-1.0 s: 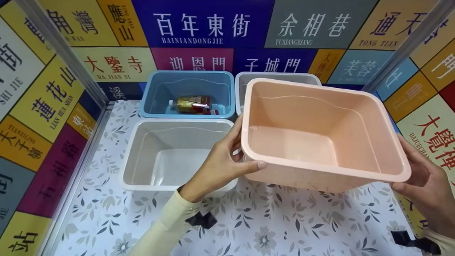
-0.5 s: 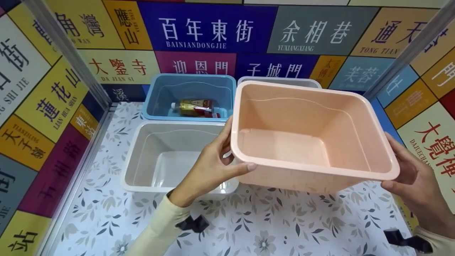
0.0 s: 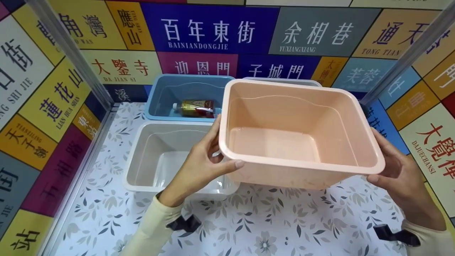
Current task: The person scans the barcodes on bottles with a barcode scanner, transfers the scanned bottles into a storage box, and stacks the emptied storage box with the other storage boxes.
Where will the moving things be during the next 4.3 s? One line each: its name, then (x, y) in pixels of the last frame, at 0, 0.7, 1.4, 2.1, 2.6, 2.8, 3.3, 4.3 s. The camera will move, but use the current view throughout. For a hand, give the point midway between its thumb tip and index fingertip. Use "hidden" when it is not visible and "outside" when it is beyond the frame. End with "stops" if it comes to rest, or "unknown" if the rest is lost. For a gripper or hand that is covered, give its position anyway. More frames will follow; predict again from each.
peach plastic storage box: (299, 133) (276, 129) (255, 129) (237, 127) (223, 126) (219, 127) (208, 129) (192, 128)
left hand: (237, 132) (215, 131) (195, 132) (176, 131) (163, 133) (158, 134) (146, 137) (128, 138)
right hand: (370, 151) (349, 145) (329, 141) (310, 136) (297, 135) (292, 136) (281, 136) (267, 135)

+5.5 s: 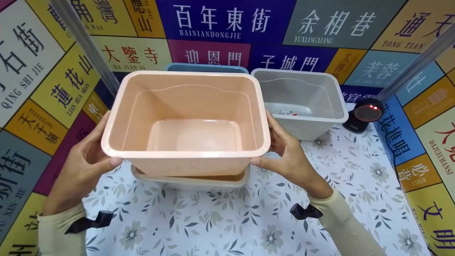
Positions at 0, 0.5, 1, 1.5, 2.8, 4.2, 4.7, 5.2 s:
peach plastic storage box: (188, 123) (189, 125) (188, 127) (189, 129) (191, 139) (193, 143) stops
left hand: (122, 132) (124, 135) (126, 138) (129, 141) (137, 150) (142, 155) (143, 157) (144, 158)
right hand: (263, 131) (262, 134) (260, 137) (258, 141) (254, 149) (253, 155) (251, 157) (251, 158)

